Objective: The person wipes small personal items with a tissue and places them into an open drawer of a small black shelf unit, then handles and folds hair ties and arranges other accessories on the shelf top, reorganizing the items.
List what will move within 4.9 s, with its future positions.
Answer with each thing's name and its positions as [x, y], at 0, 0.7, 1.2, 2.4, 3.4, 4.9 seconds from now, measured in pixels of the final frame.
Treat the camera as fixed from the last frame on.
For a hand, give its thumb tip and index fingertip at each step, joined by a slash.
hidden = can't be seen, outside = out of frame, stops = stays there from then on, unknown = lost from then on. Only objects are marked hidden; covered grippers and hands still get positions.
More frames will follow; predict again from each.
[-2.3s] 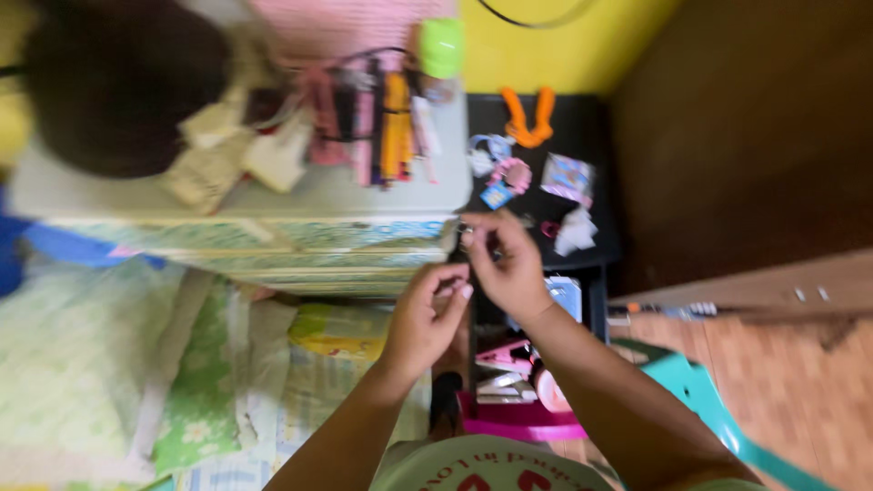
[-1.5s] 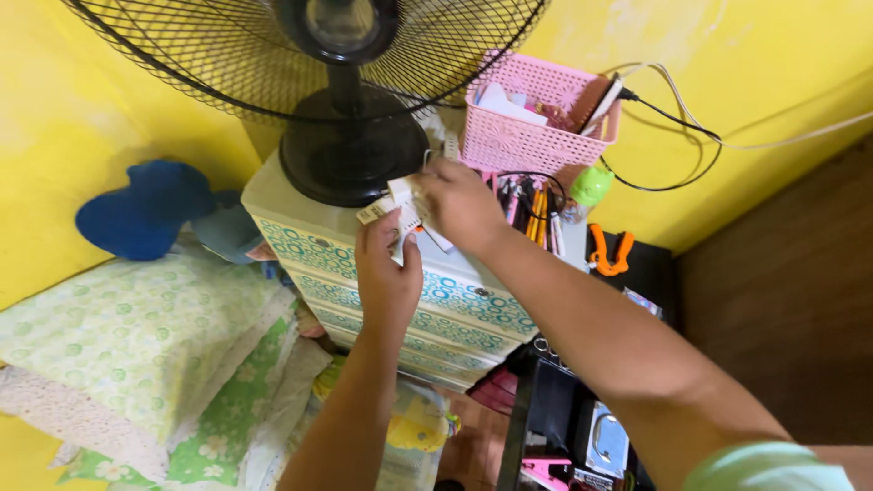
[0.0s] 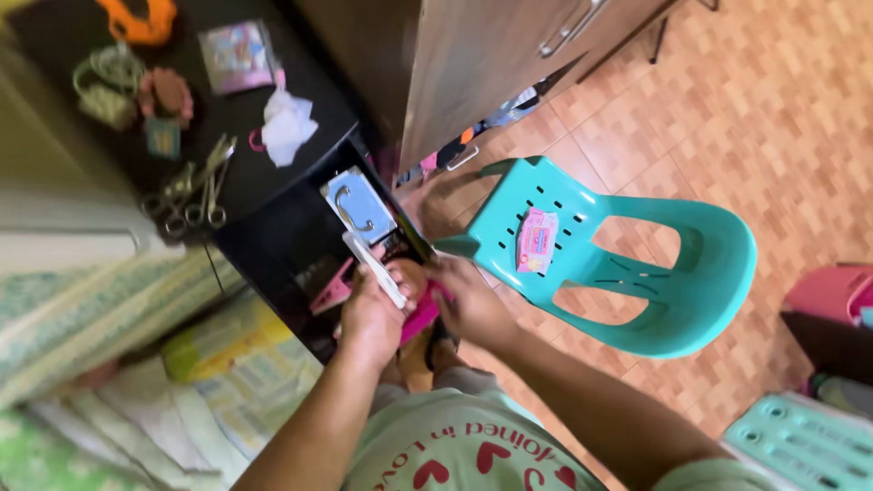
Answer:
slim white plastic case: [375, 269] [344, 272] [442, 221] [421, 303] [318, 276] [318, 298]
crumpled white tissue: [286, 125] [328, 213] [482, 234] [522, 244] [357, 302] [358, 328]
left hand: [363, 268]/[383, 253] [326, 280]/[356, 251] [434, 233]/[469, 214] [450, 304]/[461, 288] [347, 290]/[347, 272] [333, 304]/[339, 291]
right hand: [432, 292]/[423, 267] [357, 231]/[347, 208] [486, 282]/[477, 273] [536, 247]/[518, 254] [370, 312]/[367, 300] [370, 330]/[365, 320]

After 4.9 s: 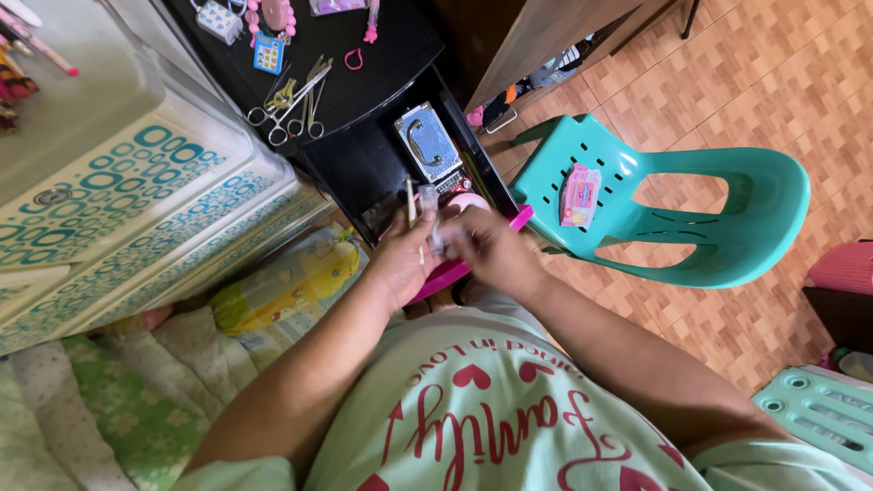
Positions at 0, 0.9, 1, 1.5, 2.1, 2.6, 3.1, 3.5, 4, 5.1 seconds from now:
slim white plastic case: [412, 207] [426, 217] [434, 243] [441, 249] [438, 232] [442, 236] [494, 189] [485, 200] [432, 220] [433, 251]
crumpled white tissue: [447, 237] [474, 212] [434, 213] [468, 259] [460, 253] [453, 247] [497, 225] [492, 234] hidden hidden
left hand: [427, 212]/[430, 203] [440, 235]/[444, 225] [446, 251]/[451, 232] [447, 260]/[440, 251] [436, 246]/[426, 239] [442, 253]/[434, 231] [431, 223]/[431, 207] [438, 221]/[438, 206] [429, 230]/[433, 209] [435, 265]/[424, 243]
right hand: [460, 237]/[456, 228] [487, 225]/[477, 203] [471, 259]/[448, 230] [470, 260]/[470, 252] [482, 232]/[467, 221] [473, 247]/[455, 227] [508, 192]/[504, 182] [498, 203]/[495, 189] [517, 228]/[515, 198] [517, 307]/[510, 288]

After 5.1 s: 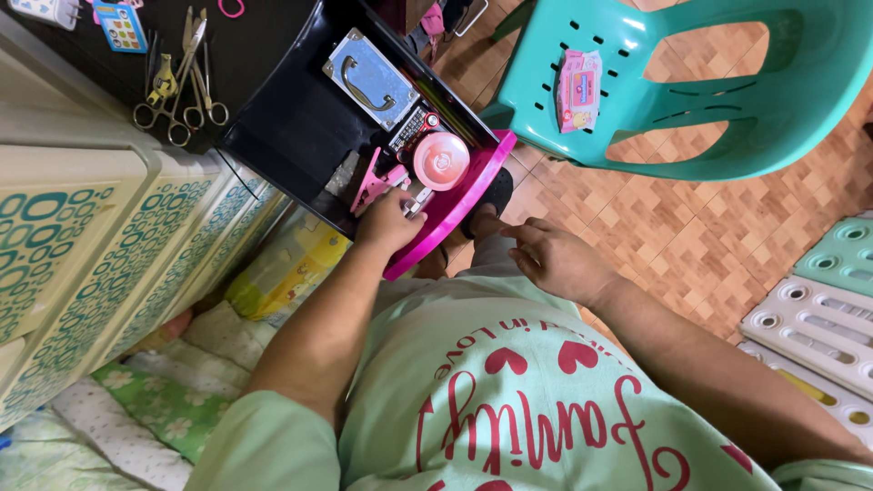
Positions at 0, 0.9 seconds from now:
left hand: [423, 218]/[406, 196] [399, 204]/[370, 168]
right hand: [516, 255]/[505, 234] [460, 214]/[434, 188]

